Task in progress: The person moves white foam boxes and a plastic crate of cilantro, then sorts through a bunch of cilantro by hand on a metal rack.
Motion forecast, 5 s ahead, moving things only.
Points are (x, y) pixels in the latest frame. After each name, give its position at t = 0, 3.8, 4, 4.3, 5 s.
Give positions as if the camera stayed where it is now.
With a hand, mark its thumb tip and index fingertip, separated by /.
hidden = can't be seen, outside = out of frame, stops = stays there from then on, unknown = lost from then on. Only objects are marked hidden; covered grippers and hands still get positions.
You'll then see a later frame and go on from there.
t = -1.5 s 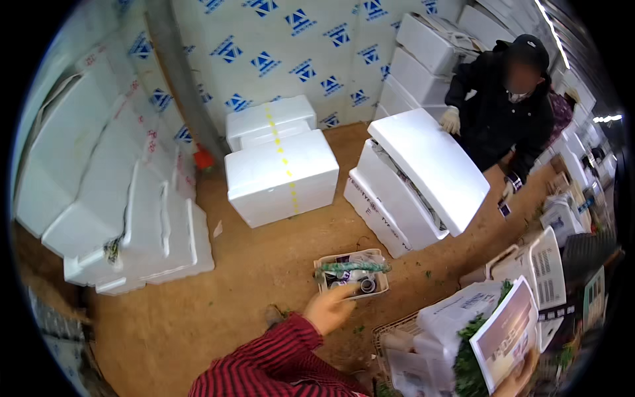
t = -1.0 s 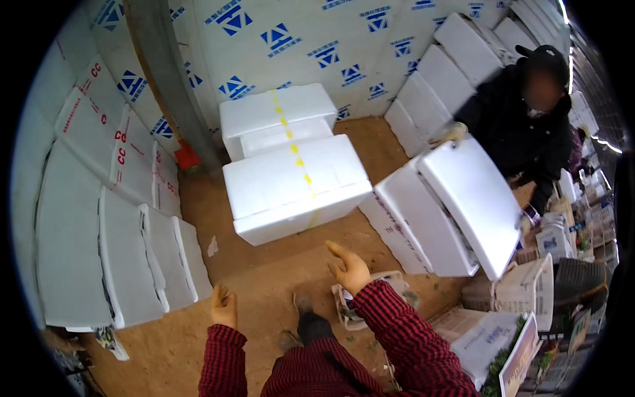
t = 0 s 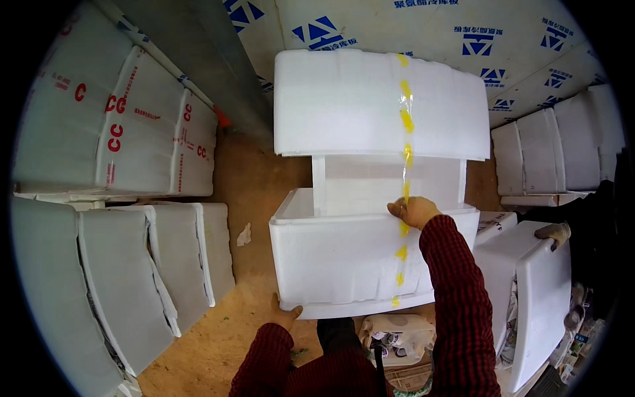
taped bundle of white foam boxes: (377, 184) hidden hidden hidden (115, 331)

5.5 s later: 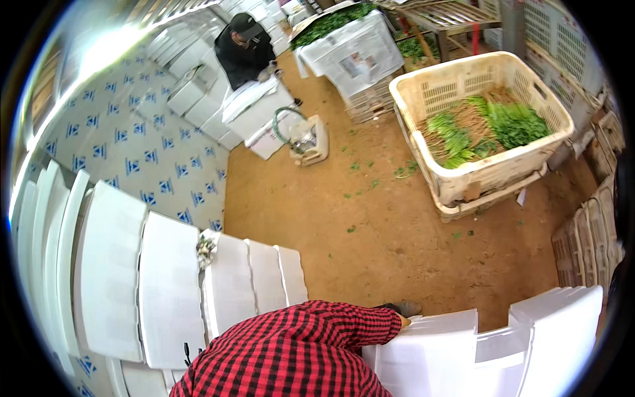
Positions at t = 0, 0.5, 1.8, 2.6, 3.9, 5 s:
taped bundle of white foam boxes: (496, 352) (514, 300) (524, 310) (522, 304) hidden hidden
left hand: (417, 315)/(408, 317) (410, 306)/(400, 310) (406, 299)/(395, 303) (401, 299)/(390, 304) (439, 283)/(454, 304) (386, 168)/(385, 168)
right hand: outside (502, 377)/(505, 378) (490, 385)/(494, 387) (491, 380)/(497, 381) unknown

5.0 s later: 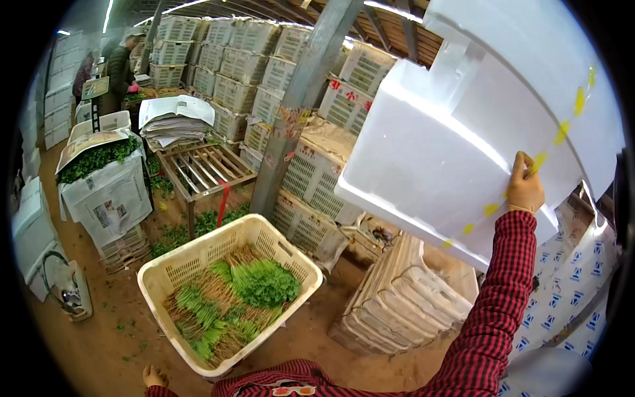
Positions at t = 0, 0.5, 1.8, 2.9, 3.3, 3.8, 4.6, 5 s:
taped bundle of white foam boxes: (486, 129) (418, 103) (359, 137) (377, 172) stops
cream plastic crate of cilantro: (228, 296) (228, 296) (218, 289) (193, 288) (186, 288) (179, 267) (181, 246) (194, 247)
left hand: (148, 364)/(146, 361) (173, 371)/(165, 370) (182, 360)/(167, 362) (182, 356)/(174, 346) (146, 366)/(145, 362) (128, 325)/(129, 323) (125, 304)/(129, 302) (102, 287)/(105, 288)
right hand: (518, 157)/(521, 159) (436, 113)/(444, 121) (355, 134)/(357, 123) (149, 309)/(148, 284) (151, 310)/(150, 287) (154, 317)/(161, 297) (161, 324)/(171, 318) (174, 328)/(188, 323)

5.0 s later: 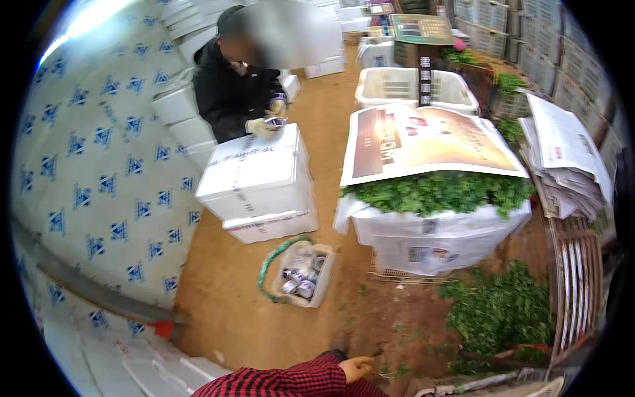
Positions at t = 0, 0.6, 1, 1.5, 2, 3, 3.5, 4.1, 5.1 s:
cream plastic crate of cilantro: (506, 390) outside outside outside outside stops
newspaper sheet with orange advertisement: (429, 142) (429, 142) (429, 142) (429, 142) (446, 132) (460, 126) (460, 131) (589, 218) hidden
left hand: (369, 367)/(371, 358) (396, 358)/(401, 349) (442, 357)/(447, 348) (490, 313)/(501, 300) (413, 131)/(414, 107) (439, 162)/(444, 140) (413, 141)/(422, 125) (565, 293)/(582, 291) (569, 337)/(578, 323)
right hand: outside outside outside outside (540, 194)/(521, 207) (472, 144)/(482, 129) (466, 147)/(475, 133) outside (519, 382)/(532, 373)

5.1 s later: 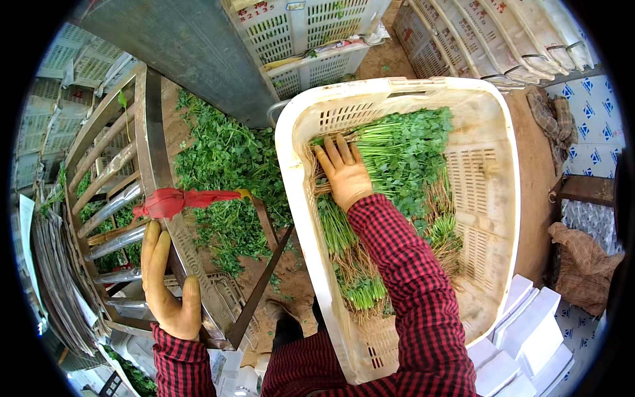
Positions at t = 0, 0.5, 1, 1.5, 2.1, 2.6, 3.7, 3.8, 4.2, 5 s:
bunch of cilantro with roots: (387, 154) (387, 157) (385, 149) (406, 149) (391, 148) (405, 150) (492, 206) (517, 231) (447, 332) (135, 279)
left hand: (193, 275)/(162, 232) (193, 277)/(161, 235) (191, 275)/(166, 234) (190, 271)/(166, 232) (194, 270)/(171, 232) (181, 317)/(163, 278) (349, 251)/(348, 220) (355, 263)/(356, 238) outside (123, 304)/(70, 263)
right hand: (335, 171)/(319, 146) (334, 179)/(327, 139) (327, 154)/(331, 145) (401, 159)/(404, 149) (336, 170)/(334, 146) (359, 164)/(364, 158) (555, 237)/(548, 213) (569, 292)/(566, 267) unknown

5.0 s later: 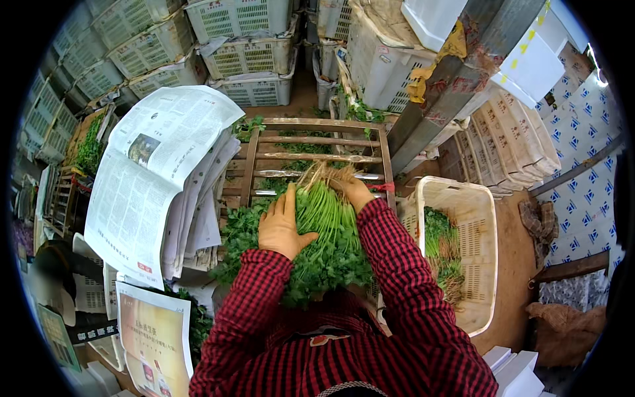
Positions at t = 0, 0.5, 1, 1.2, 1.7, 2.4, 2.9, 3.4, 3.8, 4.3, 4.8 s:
bunch of cilantro with roots: (310, 230) (319, 225) (318, 226) (319, 225) (328, 219) (322, 218) (316, 222) (317, 222) (317, 223) (312, 220) (311, 221)
left hand: (313, 237)/(286, 183) (314, 243)/(285, 187) (313, 245)/(282, 189) (314, 244)/(282, 188) (347, 236)/(336, 188) (355, 247)/(365, 219) (352, 272)/(359, 253) (349, 268)/(355, 242) (349, 260)/(353, 237) (356, 262)/(356, 237) (355, 262)/(354, 238)
right hand: (332, 176)/(334, 175) (345, 201)/(350, 180) (343, 198)/(344, 172) (359, 162)/(358, 157) (352, 242)/(356, 229) (383, 198)/(377, 200) (428, 172)/(416, 171) (378, 180)/(375, 178) (356, 243)/(361, 238) (403, 177)/(396, 182) (387, 182)/(386, 179)

